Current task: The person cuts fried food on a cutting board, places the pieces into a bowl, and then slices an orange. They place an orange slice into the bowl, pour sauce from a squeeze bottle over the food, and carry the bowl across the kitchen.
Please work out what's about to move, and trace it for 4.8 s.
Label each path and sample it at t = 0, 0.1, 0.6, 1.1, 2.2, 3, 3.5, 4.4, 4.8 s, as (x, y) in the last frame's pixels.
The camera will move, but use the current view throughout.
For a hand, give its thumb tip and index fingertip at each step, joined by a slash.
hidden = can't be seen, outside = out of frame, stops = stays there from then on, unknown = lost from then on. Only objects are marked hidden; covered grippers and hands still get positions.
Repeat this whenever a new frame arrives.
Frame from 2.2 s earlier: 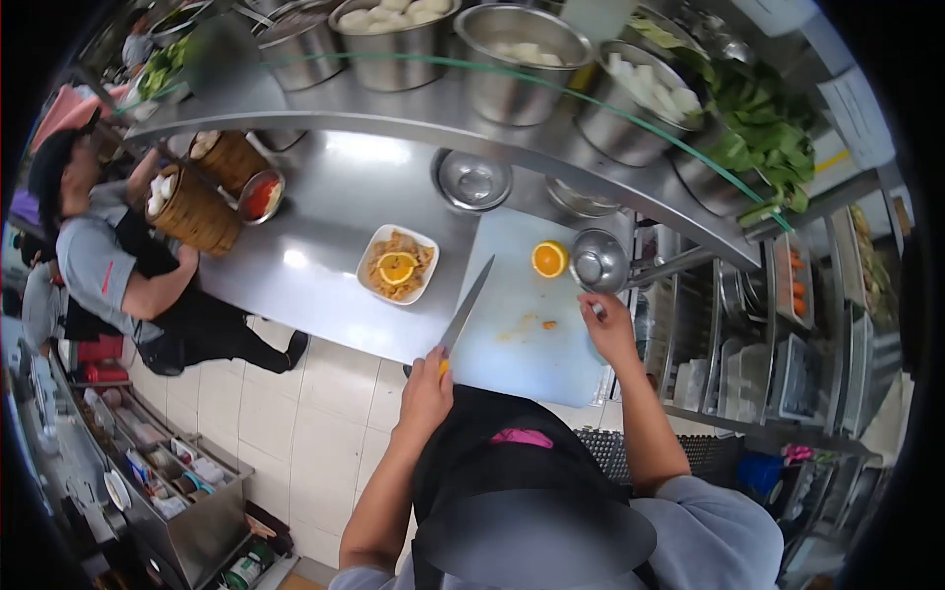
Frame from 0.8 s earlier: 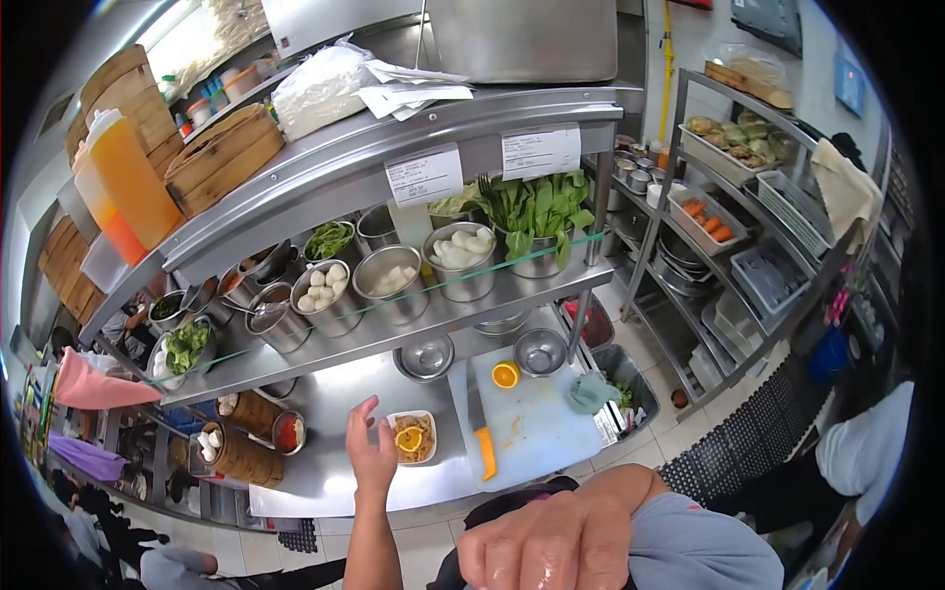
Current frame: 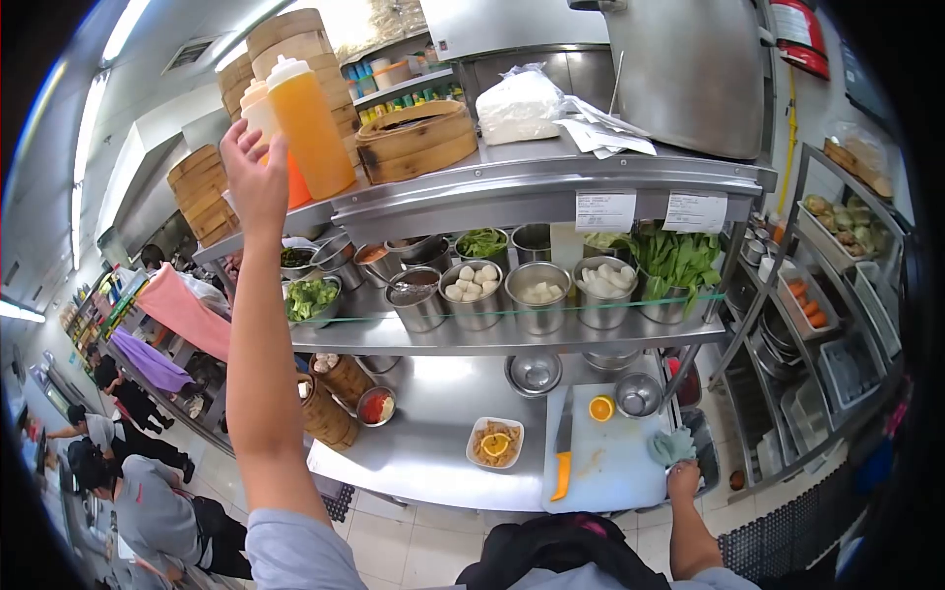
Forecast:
squeeze bottle of red-orange sauce: (275, 145) (275, 145) (275, 145) (278, 147) (428, 424) (435, 426) (455, 418) (446, 438) (435, 438)
left hand: (282, 126)/(248, 118) (304, 100)/(252, 93) (312, 108)/(238, 107) (290, 146)/(256, 134) (444, 437)/(421, 384) (444, 433)/(458, 410) (465, 428)/(478, 406) (459, 442)/(470, 426) (449, 441)/(456, 429)

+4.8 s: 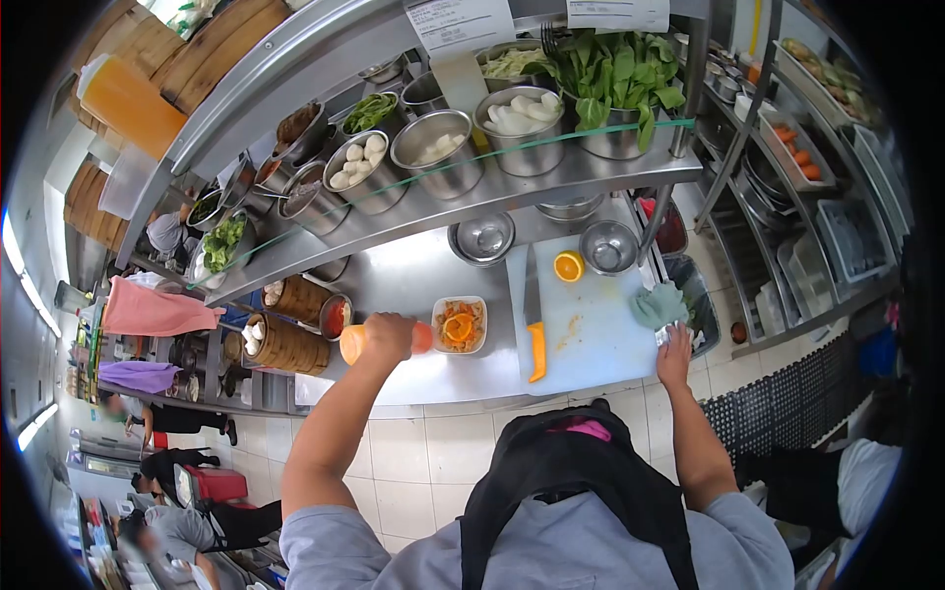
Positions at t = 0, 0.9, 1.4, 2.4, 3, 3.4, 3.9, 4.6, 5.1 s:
white square bowl of fried food: (459, 324) (459, 324) (459, 324) (459, 324) (459, 324) (459, 324) (459, 324) (437, 361) (341, 498)
squeeze bottle of red-orange sauce: (387, 341) (393, 332) (416, 322) (425, 372) (80, 192) (120, 133) hidden hidden hidden
small white paper ticket: (664, 333) (664, 333) (664, 333) (664, 333) (664, 333) (668, 339) (660, 309) (549, 323) (391, 418)
left hand: (400, 341)/(406, 325) (405, 332)/(410, 316) (430, 322)/(434, 304) (437, 374)/(404, 347) (73, 165)/(45, 192) (134, 130)/(108, 144) (420, 333)/(414, 323) (417, 387)/(420, 378) (347, 518)/(347, 510)
right hand: (665, 341)/(670, 324) (665, 342)/(670, 323) (666, 341)/(670, 323) (666, 343)/(671, 323) (667, 341)/(670, 322) (657, 358)/(667, 339) (659, 307)/(660, 296) (545, 326)/(542, 316) (391, 419)/(384, 416)

